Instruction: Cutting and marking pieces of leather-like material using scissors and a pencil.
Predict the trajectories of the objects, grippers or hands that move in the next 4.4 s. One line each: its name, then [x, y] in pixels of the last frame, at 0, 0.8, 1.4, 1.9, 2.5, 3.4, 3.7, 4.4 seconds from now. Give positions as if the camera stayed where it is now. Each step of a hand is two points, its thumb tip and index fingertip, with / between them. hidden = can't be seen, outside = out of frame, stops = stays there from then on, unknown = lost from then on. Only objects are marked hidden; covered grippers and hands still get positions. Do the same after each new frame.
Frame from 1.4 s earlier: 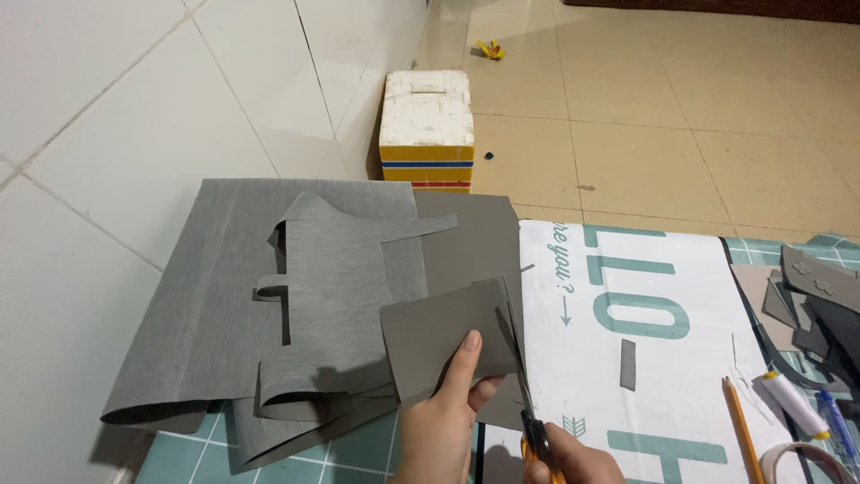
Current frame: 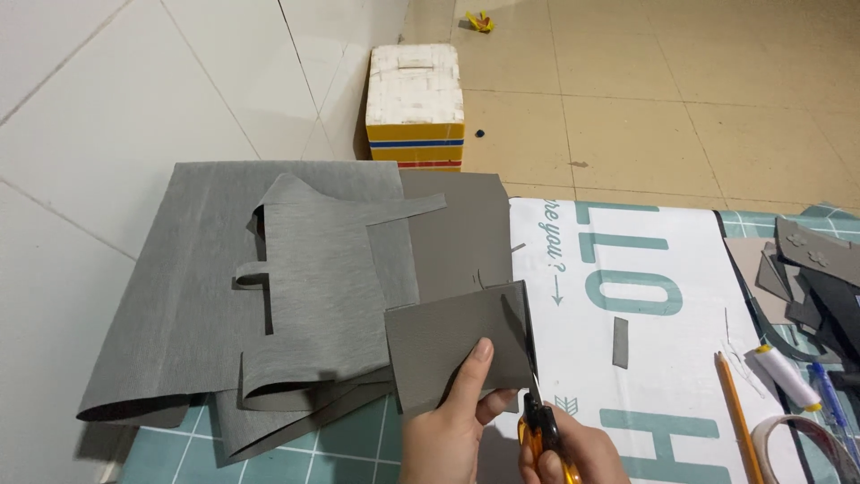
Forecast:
orange-handled scissors: [536, 398] [539, 391] [560, 382] [600, 327] [616, 324] [642, 319] [621, 337] [533, 400]
small gray leather rectangle: [457, 344] [464, 352] [477, 358] [489, 362] [497, 363] [508, 365] [495, 351] [434, 300]
left hand: [483, 352]/[492, 344] [486, 355]/[489, 342] [498, 363]/[507, 359] [507, 372]/[507, 365] [518, 375]/[519, 358] [526, 388]/[520, 370] [527, 380]/[539, 372] [477, 342]/[481, 340]
right hand: [543, 439]/[517, 440] [547, 428]/[516, 419] [563, 415]/[537, 418] [559, 380]/[560, 379] [561, 371]/[563, 371] [584, 365]/[583, 356] [559, 382]/[561, 375] [547, 458]/[541, 473]

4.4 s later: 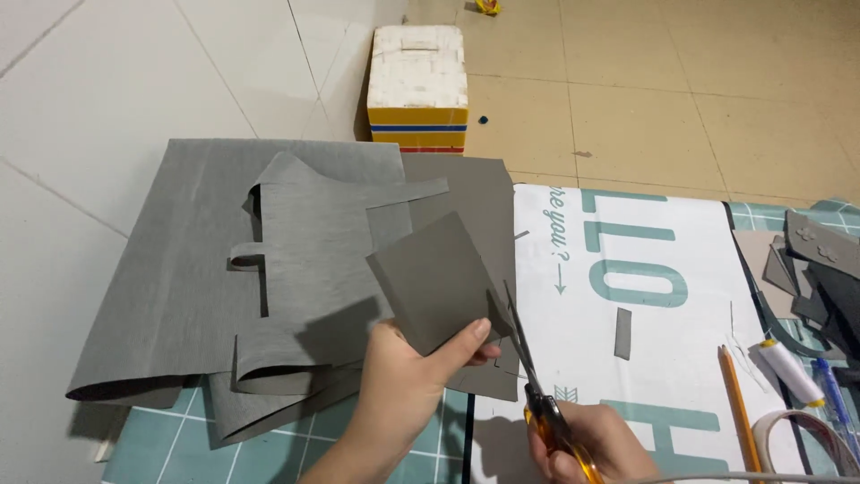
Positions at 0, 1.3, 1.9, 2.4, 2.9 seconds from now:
orange-handled scissors: [535, 390] [533, 385] [565, 352] [630, 329] [629, 315]
small gray leather rectangle: [438, 285] [438, 285] [440, 286] [494, 324] [492, 324]
left hand: [481, 329]/[485, 327] [480, 328]/[483, 322] [477, 330]/[480, 323] [530, 376]/[530, 374] [513, 364]/[518, 371]
right hand: [548, 448]/[540, 462] [555, 438]/[550, 461] [583, 382]/[550, 399] [561, 379]/[559, 376] [589, 346]/[572, 356]

